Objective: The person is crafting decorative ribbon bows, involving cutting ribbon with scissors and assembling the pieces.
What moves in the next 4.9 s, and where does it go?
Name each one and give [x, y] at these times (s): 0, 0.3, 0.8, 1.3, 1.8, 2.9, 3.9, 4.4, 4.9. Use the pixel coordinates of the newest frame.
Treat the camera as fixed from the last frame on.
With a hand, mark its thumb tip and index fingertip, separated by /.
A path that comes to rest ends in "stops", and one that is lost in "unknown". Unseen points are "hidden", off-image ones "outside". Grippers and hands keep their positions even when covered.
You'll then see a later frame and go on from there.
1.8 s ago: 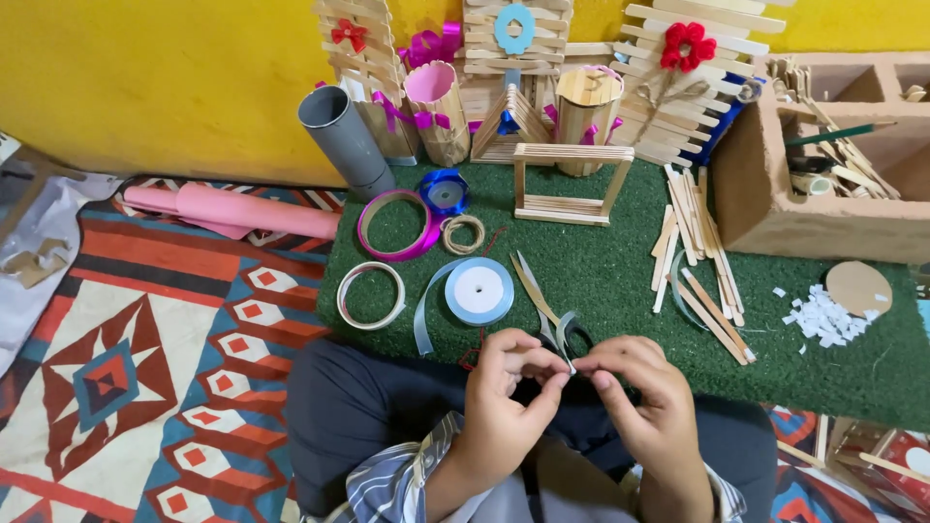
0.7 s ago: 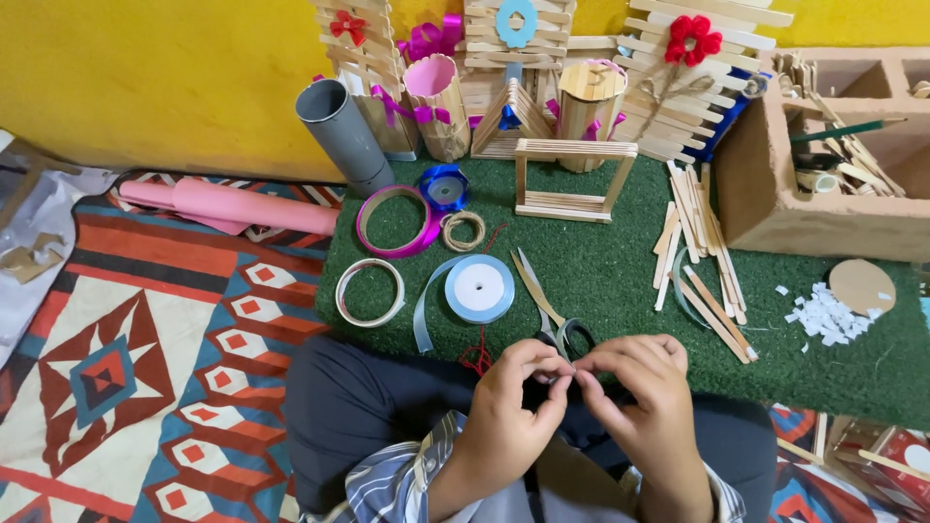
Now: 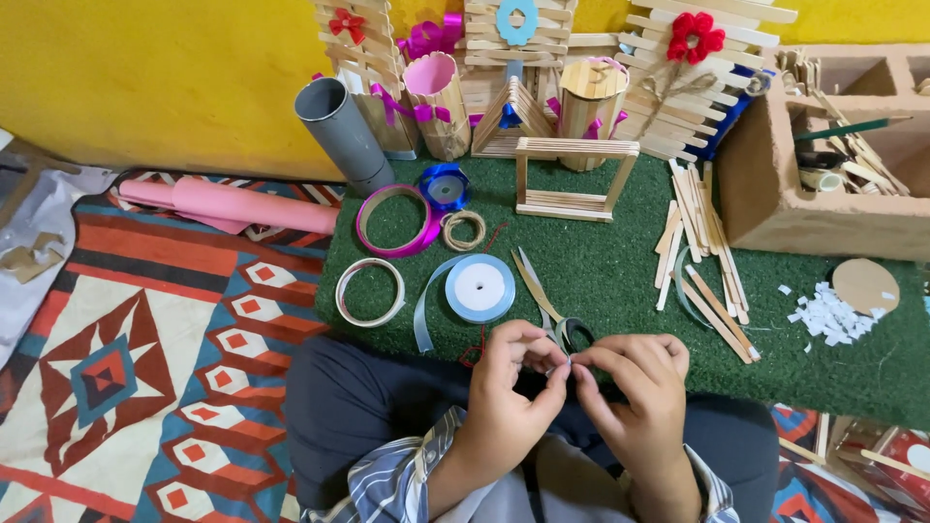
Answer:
short light blue ribbon strip: [564, 343] [569, 340] [573, 346] [571, 350] [571, 350] [581, 344] [623, 341] [629, 339] [668, 341]
left hand: [564, 374]/[544, 331] [564, 377]/[550, 339] [568, 380]/[554, 345] [566, 382]/[547, 341] [568, 384]/[555, 349] [576, 383]/[549, 346] [565, 374]/[540, 336] [575, 383]/[552, 340] [537, 352]/[504, 319]
right hand: [571, 376]/[576, 361] [574, 375]/[579, 365] [581, 377]/[583, 372] [583, 377]/[584, 375] [586, 380]/[586, 378] [595, 371]/[592, 370] [854, 340]/[889, 323] [620, 376]/[639, 300] [649, 354]/[678, 315]

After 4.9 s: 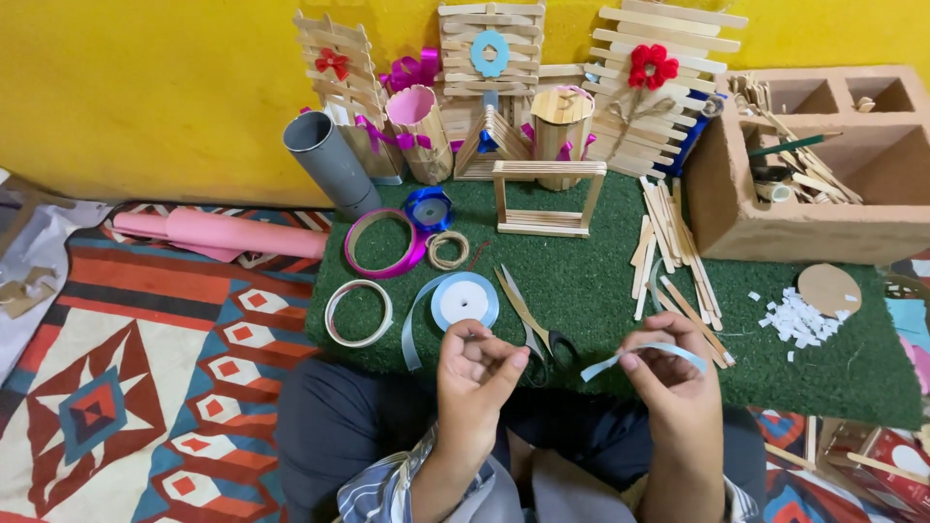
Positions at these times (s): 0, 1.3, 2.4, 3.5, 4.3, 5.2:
short light blue ribbon strip: [644, 347] [567, 359] [564, 361] [558, 364] [555, 358] [577, 379]
left hand: [521, 362]/[488, 331] [549, 378]/[522, 329] [552, 381]/[525, 331] [552, 372]/[523, 331] [547, 368]/[525, 331] [553, 363]/[550, 338]
right hand: [627, 361]/[652, 322] [587, 376]/[585, 364] [572, 379]/[569, 376] [565, 377]/[569, 364] [570, 368]/[580, 361] [579, 384]/[581, 377]

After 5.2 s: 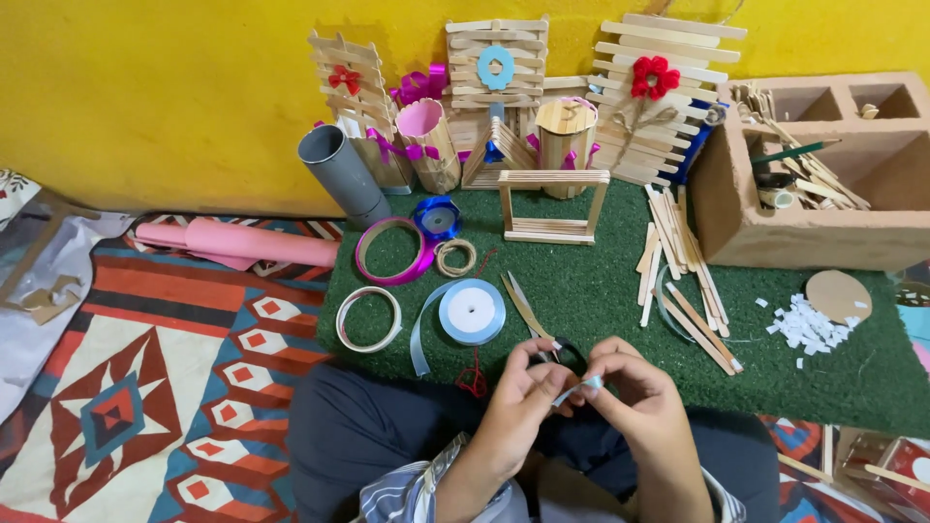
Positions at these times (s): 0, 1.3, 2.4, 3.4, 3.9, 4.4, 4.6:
short light blue ribbon strip: [583, 386] [584, 430] [574, 410] [574, 370] [560, 366] stops
left hand: [559, 371]/[556, 346] [571, 429]/[571, 365] [569, 405]/[575, 362] [566, 386]/[566, 370] [556, 377]/[560, 369] [558, 379]/[565, 372] [562, 385]/[565, 378]
right hand: [585, 391]/[586, 384] [586, 391]/[584, 374] [577, 418]/[604, 354] [579, 393]/[605, 344] [569, 390]/[569, 388] stops

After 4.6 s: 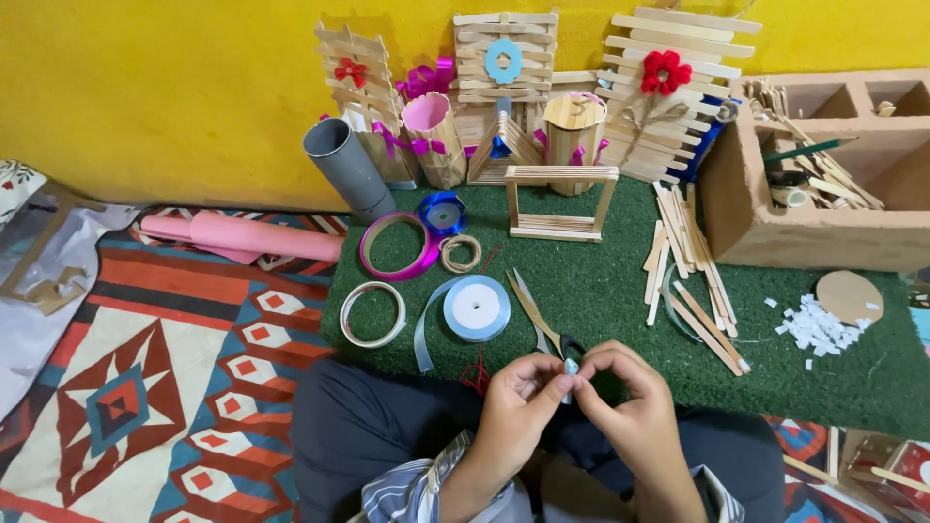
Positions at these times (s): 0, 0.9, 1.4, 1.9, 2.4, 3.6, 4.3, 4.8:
left hand: [568, 384]/[571, 377] [559, 377]/[563, 369] [559, 379]/[562, 372] [542, 365]/[549, 366] [536, 361]/[539, 360] [559, 377]/[564, 371] [558, 390]/[561, 385] [552, 375]/[559, 367]
right hand: [576, 387]/[582, 387] [577, 383]/[573, 377] [572, 391]/[575, 382] [562, 377]/[563, 375] [567, 379]/[573, 383] [567, 381]/[580, 375] [574, 401]/[578, 397] [561, 386]/[570, 375]

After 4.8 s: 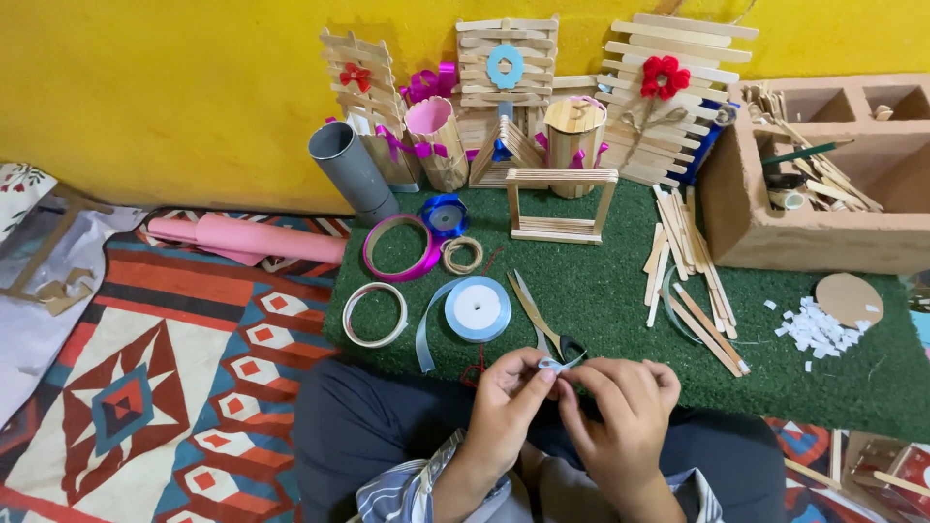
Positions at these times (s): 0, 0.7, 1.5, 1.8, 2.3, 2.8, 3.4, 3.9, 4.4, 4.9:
short light blue ribbon strip: [557, 365] [560, 374] [563, 375] [562, 376] [559, 379] [564, 385] [568, 386] [566, 387] [572, 392] [575, 392]
left hand: [551, 375]/[558, 367] [560, 387]/[560, 379] [562, 391]/[568, 381] [561, 388]/[560, 381] [564, 389]/[562, 386] [561, 395]/[559, 388] [567, 398]/[565, 392] [565, 396]/[561, 388] [571, 405]/[567, 399] [571, 404]/[570, 401]
right hand: [560, 385]/[569, 374] [570, 390]/[575, 379] [572, 388]/[579, 379] [572, 391]/[578, 382] [571, 395]/[578, 382] [571, 395]/[573, 384] [574, 395]/[578, 386] [578, 397]/[578, 388] [582, 398]/[583, 389] [586, 400]/[586, 393]

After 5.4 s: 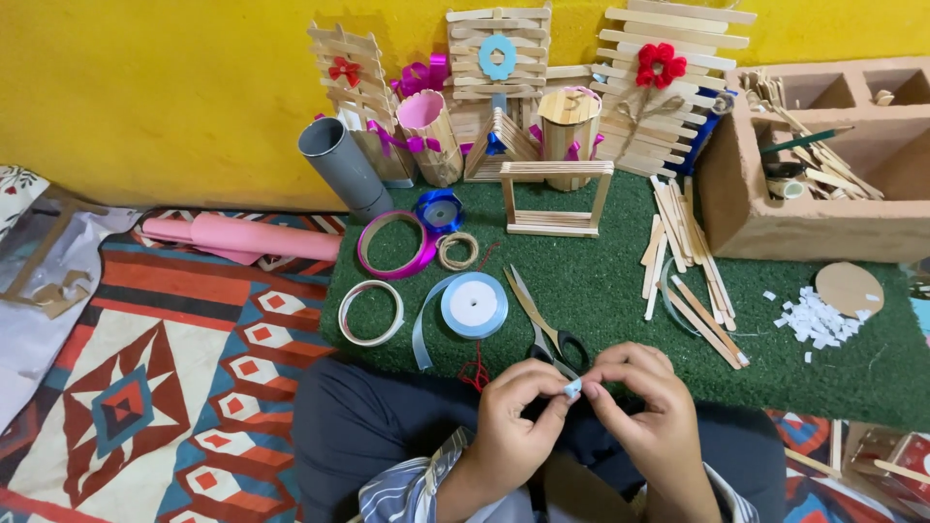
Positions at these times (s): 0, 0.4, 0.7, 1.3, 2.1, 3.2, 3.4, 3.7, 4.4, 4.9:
short light blue ribbon strip: [573, 388] [571, 387] [571, 387] [571, 385] [570, 382] [574, 374] [565, 364] [561, 360] [595, 364] [562, 356]
left hand: [572, 400]/[568, 396] [572, 397]/[568, 394] [573, 398]/[569, 395] [574, 397]/[568, 394] [573, 397]/[569, 393] [561, 378]/[564, 373] [549, 370]/[556, 363] [546, 367]/[552, 356] [565, 388]/[556, 348] [561, 358]/[554, 353]
right hand: [586, 394]/[585, 390] [586, 393]/[586, 390] [585, 397]/[586, 392] [584, 394]/[585, 387] [581, 396]/[582, 387] [641, 358]/[645, 358] [713, 323]/[717, 340] [727, 330]/[729, 324] [607, 377]/[611, 370] [595, 372]/[596, 350]

